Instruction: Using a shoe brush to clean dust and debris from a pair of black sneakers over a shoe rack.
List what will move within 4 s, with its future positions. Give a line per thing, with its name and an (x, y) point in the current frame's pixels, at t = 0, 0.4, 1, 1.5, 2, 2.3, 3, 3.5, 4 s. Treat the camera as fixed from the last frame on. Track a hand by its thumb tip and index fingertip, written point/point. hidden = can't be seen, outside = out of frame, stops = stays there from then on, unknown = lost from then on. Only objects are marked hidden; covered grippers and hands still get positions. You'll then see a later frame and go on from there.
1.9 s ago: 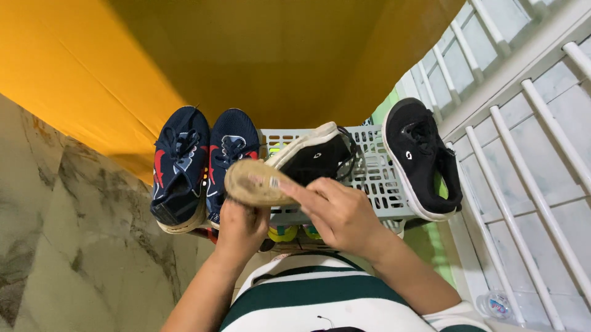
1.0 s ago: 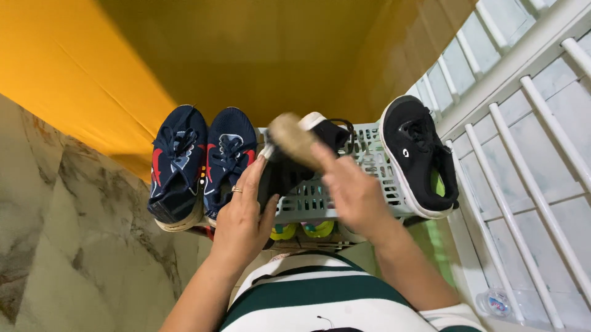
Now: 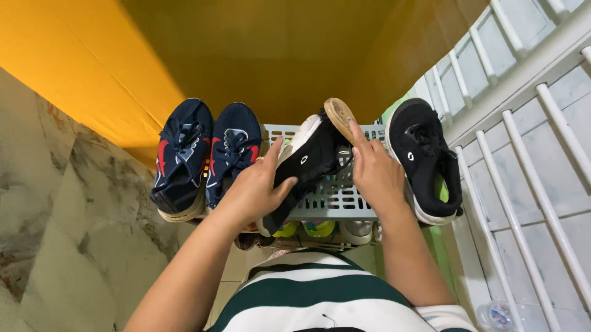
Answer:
wooden shoe brush: (342, 121) (335, 121) (404, 70) (353, 91) (316, 119) (302, 136) (333, 131) (278, 167) (336, 122)
black sneaker with white sole: (300, 166) (292, 172) (326, 104) (315, 122) (289, 146) (290, 159) (285, 163) (284, 167) (288, 169)
left hand: (293, 182)/(277, 136) (302, 148)/(287, 113) (308, 117)/(296, 56) (308, 151)/(283, 98) (260, 161)/(249, 123) (267, 173)/(255, 130) (249, 174)/(242, 148) (262, 197)/(250, 160) (261, 199)/(256, 161)
right hand: (355, 151)/(352, 122) (351, 151)/(346, 122) (408, 122)/(429, 82) (371, 137)/(376, 100) (343, 154)/(339, 120) (333, 170)/(323, 135) (348, 162)/(346, 133) (320, 195)/(302, 163) (352, 149)/(348, 123)

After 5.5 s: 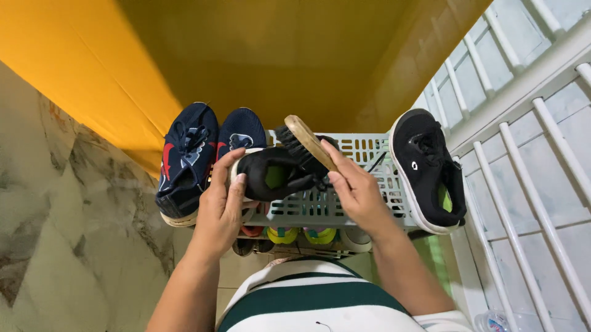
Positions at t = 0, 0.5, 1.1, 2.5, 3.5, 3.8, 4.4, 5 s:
wooden shoe brush: (307, 143) (334, 137) (269, 178) (346, 127) (329, 137) (317, 131) (295, 151) (337, 122)
black sneaker with white sole: (282, 171) (281, 165) (289, 159) (284, 145) (274, 155) (275, 157) (275, 157) (268, 166)
left hand: (241, 177)/(242, 152) (246, 185)/(235, 145) (267, 200)/(245, 148) (269, 194)/(257, 149) (266, 208)/(248, 164) (282, 205)/(252, 148) (262, 186)/(249, 155) (221, 193)/(222, 169)
right hand: (331, 173)/(327, 142) (349, 163)/(345, 136) (321, 206)/(296, 177) (362, 159)/(367, 129) (346, 158)/(341, 134) (338, 163)/(333, 135) (319, 178)/(313, 149) (358, 152)/(351, 123)

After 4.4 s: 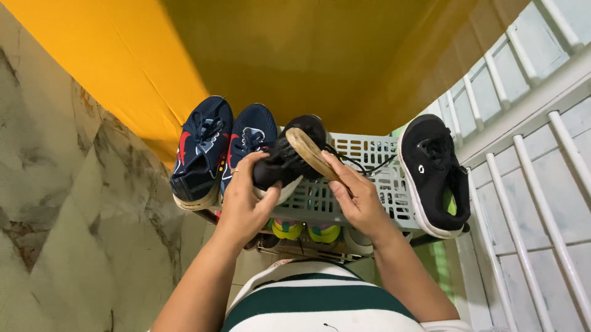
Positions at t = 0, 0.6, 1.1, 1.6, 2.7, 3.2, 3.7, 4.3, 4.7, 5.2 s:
wooden shoe brush: (309, 154) (351, 129) (335, 149) (333, 134) (357, 141) (321, 138) (341, 123) (329, 123) (355, 127) (321, 140)
black sneaker with white sole: (289, 159) (282, 167) (273, 163) (294, 176) (304, 163) (306, 172) (308, 172) (309, 173) (306, 168) (305, 169)
left hand: (275, 186)/(264, 155) (235, 190)/(238, 167) (237, 183)/(235, 162) (256, 197)/(261, 176) (288, 221)/(292, 188) (276, 227)/(306, 186) (272, 220)/(305, 190) (275, 221)/(306, 190) (279, 229)/(302, 180) (284, 230)/(301, 178)
right hand: (332, 183)/(327, 153) (371, 159)/(365, 131) (358, 175)/(350, 146) (352, 162)/(348, 133) (374, 168)/(375, 141) (341, 165)/(336, 137) (359, 153)/(356, 124) (348, 150)/(344, 124) (370, 152)/(369, 126) (339, 166)/(334, 139)

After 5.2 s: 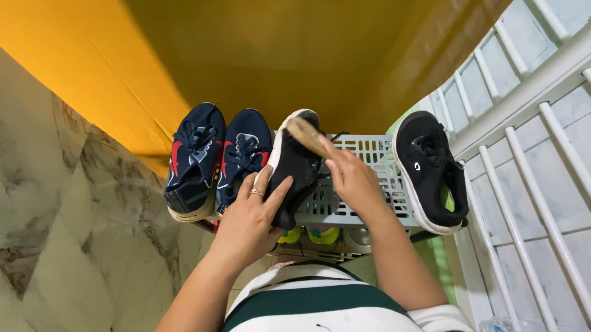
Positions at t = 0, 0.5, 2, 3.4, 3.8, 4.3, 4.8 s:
wooden shoe brush: (308, 137) (320, 131) (335, 129) (328, 125) (351, 113) (328, 123) (370, 108)
black sneaker with white sole: (294, 168) (288, 158) (289, 161) (293, 144) (295, 149) (307, 152) (309, 148)
left hand: (277, 231)/(289, 178) (277, 199)/(268, 158) (269, 197)/(260, 163) (261, 166)/(261, 144) (251, 163)/(274, 156) (268, 176)/(293, 164) (262, 175)/(291, 164)
right hand: (329, 163)/(321, 136) (340, 163)/(339, 133) (356, 155)/(349, 128) (351, 158)/(348, 130) (364, 153)/(373, 120) (353, 157)/(345, 127) (380, 143)/(386, 112)

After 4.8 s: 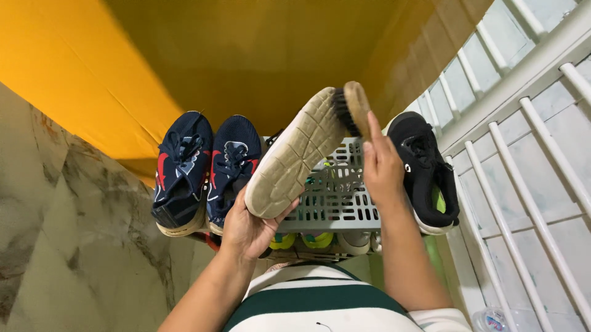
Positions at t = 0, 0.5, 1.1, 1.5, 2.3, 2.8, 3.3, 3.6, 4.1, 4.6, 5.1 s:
wooden shoe brush: (356, 111) (293, 153) (348, 118) (320, 131) (336, 129) (311, 146) (326, 139) (301, 159) (326, 121) (287, 148) (335, 119)
black sneaker with white sole: (297, 152) (299, 152) (293, 165) (292, 172) (290, 155) (292, 162) (298, 163) (298, 172) (294, 172) (294, 175) (295, 170)
left hand: (252, 181)/(280, 168) (250, 183)/(274, 167) (251, 183)/(277, 176) (255, 189)/(267, 171) (283, 200)/(284, 172) (312, 220)/(267, 165) (291, 226)/(280, 173) (277, 233)/(291, 179) (265, 237)/(287, 187) (263, 232)/(287, 187) (263, 226)/(269, 174)
right hand: (367, 144)/(372, 114) (322, 184)/(306, 162) (366, 155)/(370, 124) (341, 165)/(336, 136) (353, 159)/(354, 129) (331, 173)/(326, 144) (341, 169)/(339, 140) (335, 182)/(326, 153) (342, 148)/(335, 121) (318, 170)/(305, 142) (353, 146)/(347, 119)

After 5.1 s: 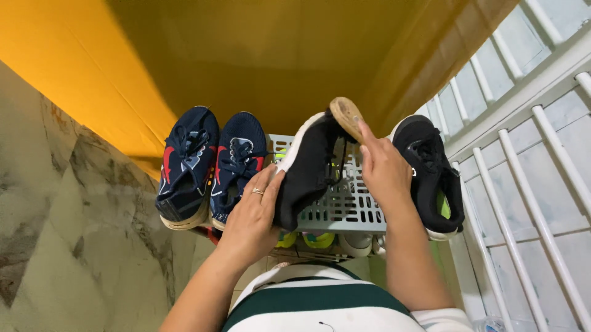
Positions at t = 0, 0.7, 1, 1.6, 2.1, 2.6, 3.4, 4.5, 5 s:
wooden shoe brush: (348, 120) (305, 158) (326, 132) (311, 137) (336, 127) (292, 183) (301, 171) (295, 175) (320, 147)
black sneaker with white sole: (307, 169) (302, 165) (304, 165) (307, 171) (301, 164) (295, 160) (306, 153) (300, 161) (304, 164)
left hand: (272, 223)/(281, 172) (279, 218)/(276, 170) (277, 221)/(279, 171) (281, 229)/(285, 174) (281, 228)/(280, 175) (285, 214)/(275, 190) (279, 187)/(272, 159) (278, 198)/(270, 172) (288, 195)/(282, 166)
right hand: (365, 148)/(361, 120) (332, 182)/(318, 155) (345, 159)/(335, 133) (335, 163)/(321, 137) (357, 152)/(352, 125) (327, 205)/(311, 177) (337, 194)/(329, 163) (325, 201)/(310, 173) (341, 176)/(333, 148)

